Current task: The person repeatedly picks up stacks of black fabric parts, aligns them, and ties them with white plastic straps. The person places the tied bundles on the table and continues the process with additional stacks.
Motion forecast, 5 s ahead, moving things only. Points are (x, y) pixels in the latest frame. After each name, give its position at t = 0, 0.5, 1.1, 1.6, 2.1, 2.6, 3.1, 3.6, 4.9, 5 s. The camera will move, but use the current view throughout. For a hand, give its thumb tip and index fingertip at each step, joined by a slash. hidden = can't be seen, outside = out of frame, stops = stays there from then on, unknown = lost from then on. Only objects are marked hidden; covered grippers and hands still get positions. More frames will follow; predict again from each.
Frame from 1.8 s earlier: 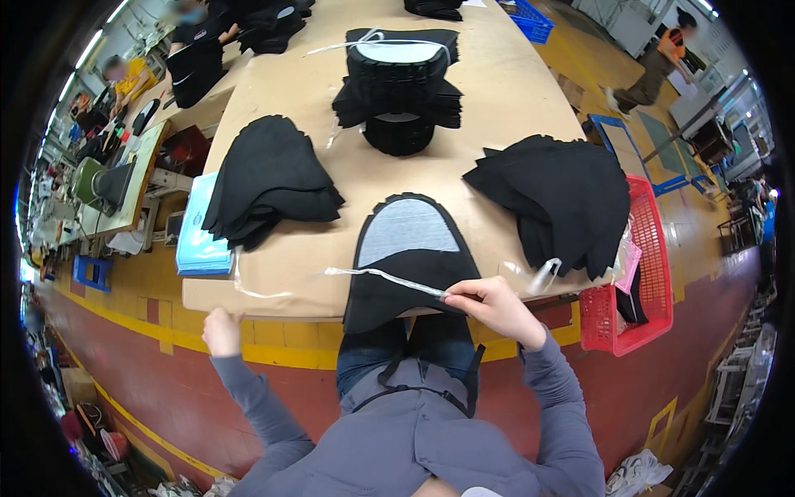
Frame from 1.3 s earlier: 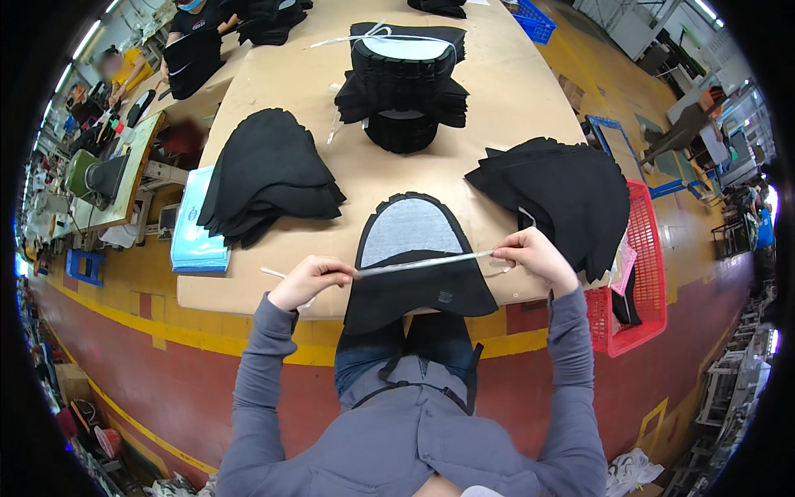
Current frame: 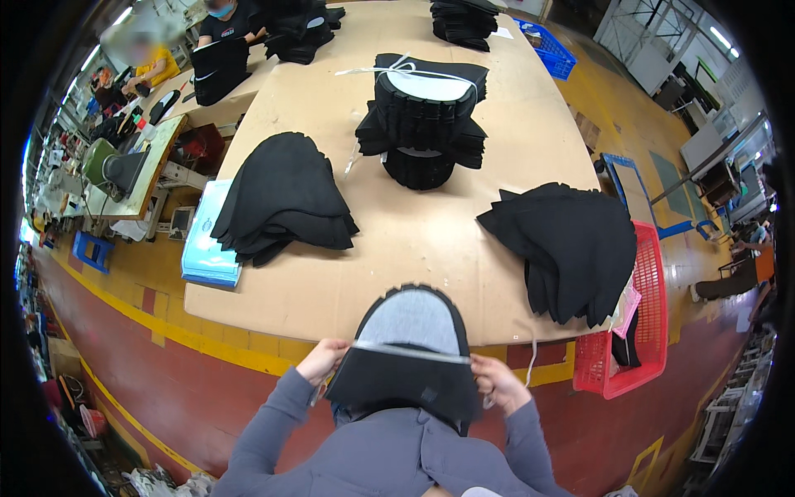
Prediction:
white plastic strap: (410, 353) (415, 358) (433, 345) (538, 251) (363, 296) (427, 285) (390, 286) (387, 296) (393, 304) (392, 305)
black fabric stack with gray patch on top: (407, 353) (410, 358) (429, 340) (432, 309) (431, 315) (436, 311) (429, 314) stops
left hand: (350, 350)/(360, 347) (360, 352)/(369, 352) (378, 315)/(392, 301) (377, 301)/(388, 296) (359, 265)/(369, 243) (389, 261)/(401, 269) (383, 283)/(387, 281) (371, 288)/(377, 291) (382, 297)/(384, 292) (381, 297)/(382, 292)
right hand: (471, 365)/(462, 359) (469, 360)/(457, 362) (486, 274)/(471, 278) (488, 310)/(467, 302) (517, 275)/(532, 298) (382, 304)/(386, 308) (395, 297)/(392, 285) (403, 281)/(409, 302) (403, 301)/(405, 303) (403, 300)/(405, 302)

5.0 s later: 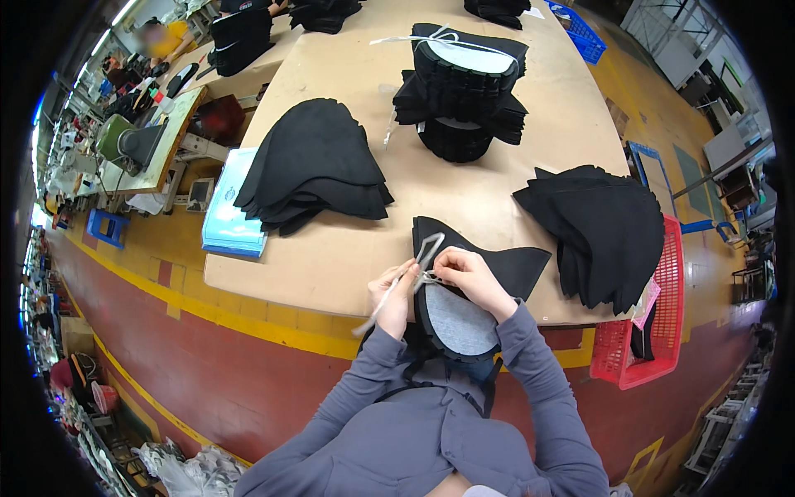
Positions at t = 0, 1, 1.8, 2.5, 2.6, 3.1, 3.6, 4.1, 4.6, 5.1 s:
left hand: (413, 267)/(414, 261) (413, 269)/(414, 256) (414, 274)/(416, 270) (409, 269)/(416, 274) (412, 269)/(419, 275) (404, 261)/(413, 268) (385, 247)/(395, 256) (386, 251)/(396, 255) (392, 243)/(403, 246) (396, 233)/(404, 238)
right hand: (437, 270)/(438, 272) (426, 270)/(430, 267) (429, 270)/(431, 264) (430, 280)/(431, 275) (430, 278)/(432, 273) (427, 294)/(434, 287) (475, 286)/(485, 281) (424, 281)/(430, 276) (425, 272)/(428, 281) (436, 288)/(450, 289)

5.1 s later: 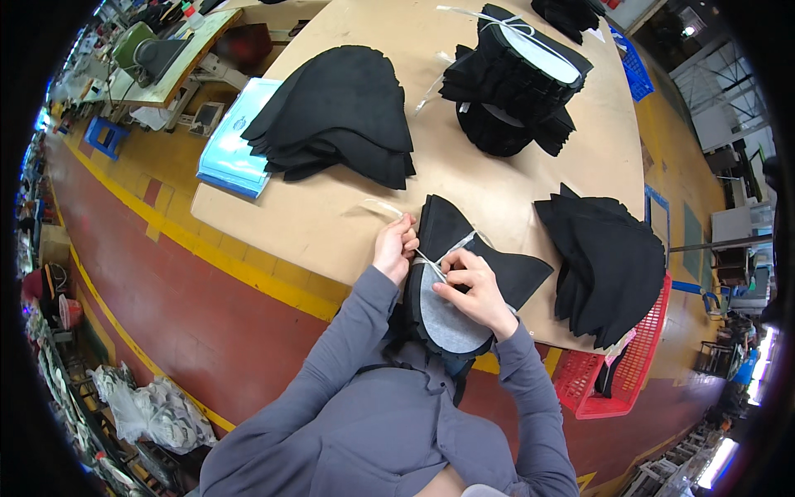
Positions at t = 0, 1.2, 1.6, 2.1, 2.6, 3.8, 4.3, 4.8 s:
white plastic strap: (434, 265) (434, 267) (445, 270) (436, 283) (483, 264) outside (577, 30) (563, 32)
black fabric stack with gray patch on top: (466, 280) (466, 280) (466, 280) (454, 300) (556, 273) outside (563, 45) (550, 42)
left hand: (406, 212)/(413, 220) (400, 206)/(408, 219) (387, 230)/(393, 230) (414, 272)/(404, 262) (452, 231)/(448, 171) (358, 248)/(359, 245) (363, 251)/(365, 249) (334, 189)/(343, 190)
right hand: (438, 282)/(450, 287) (437, 283)/(458, 294) (534, 321)/(525, 311) (498, 312)/(500, 308) (612, 366)/(642, 281) (620, 16)/(597, 8) (569, 49)/(567, 59) (406, 112)/(406, 118)

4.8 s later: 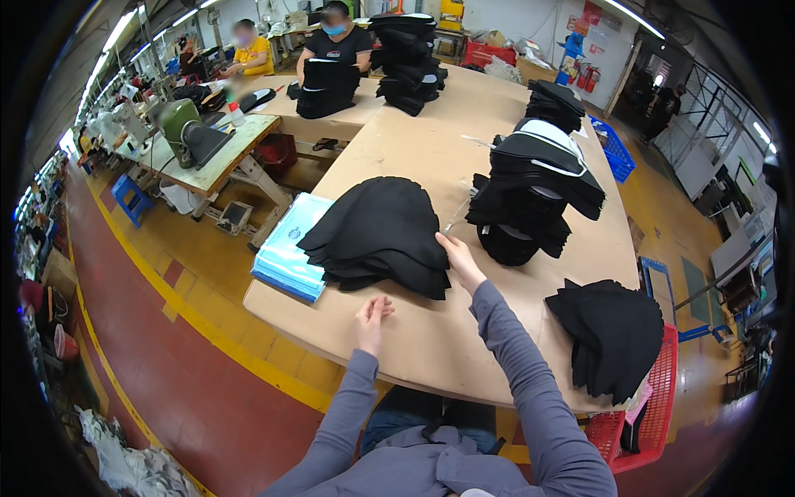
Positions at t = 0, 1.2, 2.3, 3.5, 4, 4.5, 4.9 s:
thick stack of black fabric parts: (381, 227) (454, 338) (464, 338) (526, 324) (500, 317) (479, 357) (475, 351)
thin stack of black fabric parts: hidden (460, 386) (507, 377) stops
left hand: (379, 300)/(385, 302) (370, 320)/(366, 309) (427, 339)/(420, 319) (451, 376)/(450, 352) (473, 344)/(465, 327) (455, 351)/(444, 302) (446, 358)/(445, 312)
right hand: (436, 236)/(434, 240) (504, 366)/(519, 342) (479, 360)/(488, 334) (511, 368)/(547, 347) (572, 347)/(555, 323) (547, 339)/(532, 315) (506, 360)/(522, 329)

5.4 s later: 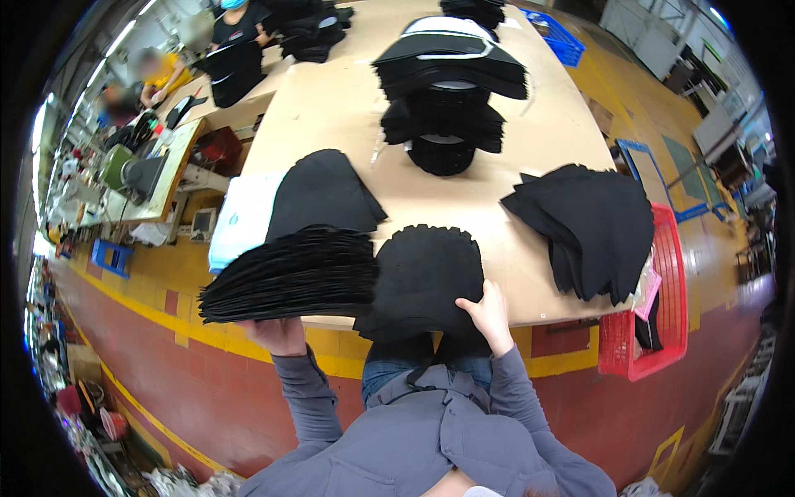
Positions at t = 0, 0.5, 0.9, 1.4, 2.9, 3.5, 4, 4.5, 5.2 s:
thick stack of black fabric parts: (292, 280) (249, 337) (379, 283) (434, 280) (441, 268) (464, 275) (448, 275) (439, 267) (426, 269)
thin stack of black fabric parts: (422, 283) (314, 184) stops
left hand: (235, 319)/(241, 274) (226, 360)/(223, 328) (349, 305)/(331, 269) (431, 301)/(402, 253) (430, 338)/(425, 312) (403, 385)/(450, 343) (423, 371)/(441, 331) (430, 331)/(426, 306) (419, 331)/(415, 312)
right hand: (457, 304)/(475, 285) (355, 199)/(367, 163) (496, 236)/(445, 225) (551, 275)/(559, 250) (493, 289)/(505, 251) (506, 270)/(504, 216) (480, 251)/(452, 220) (463, 239)/(474, 208) (458, 284)/(480, 260)

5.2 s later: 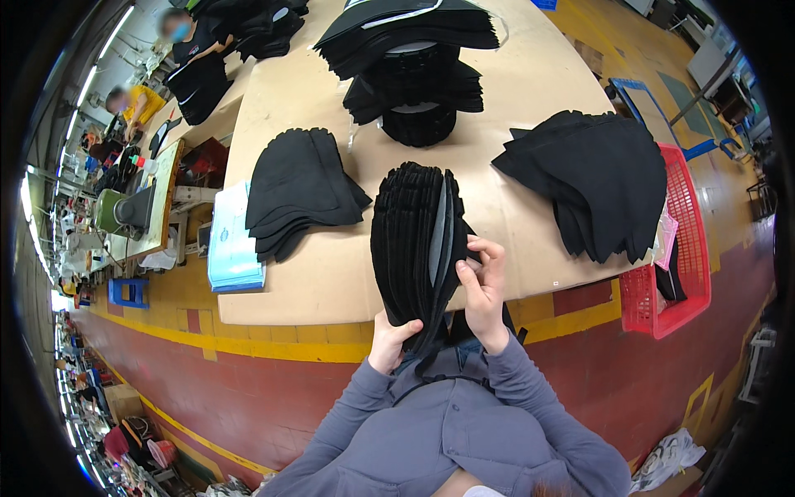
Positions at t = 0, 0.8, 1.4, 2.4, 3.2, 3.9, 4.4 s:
thick stack of black fabric parts: (420, 255) (432, 262) (439, 261) (436, 259) (440, 259) (449, 263) (450, 263)
left hand: (422, 321)/(418, 299) (429, 332)/(419, 304) (432, 337)/(423, 301) (423, 328)/(419, 301) (421, 340)/(421, 301) (429, 344)/(425, 307) (432, 345)/(427, 309)
right hand: (455, 266)/(475, 238) (471, 268)/(482, 251) (461, 266)/(479, 247) (440, 272)/(462, 246) (438, 273)/(468, 236) (454, 269)/(476, 237) (445, 273)/(472, 240)

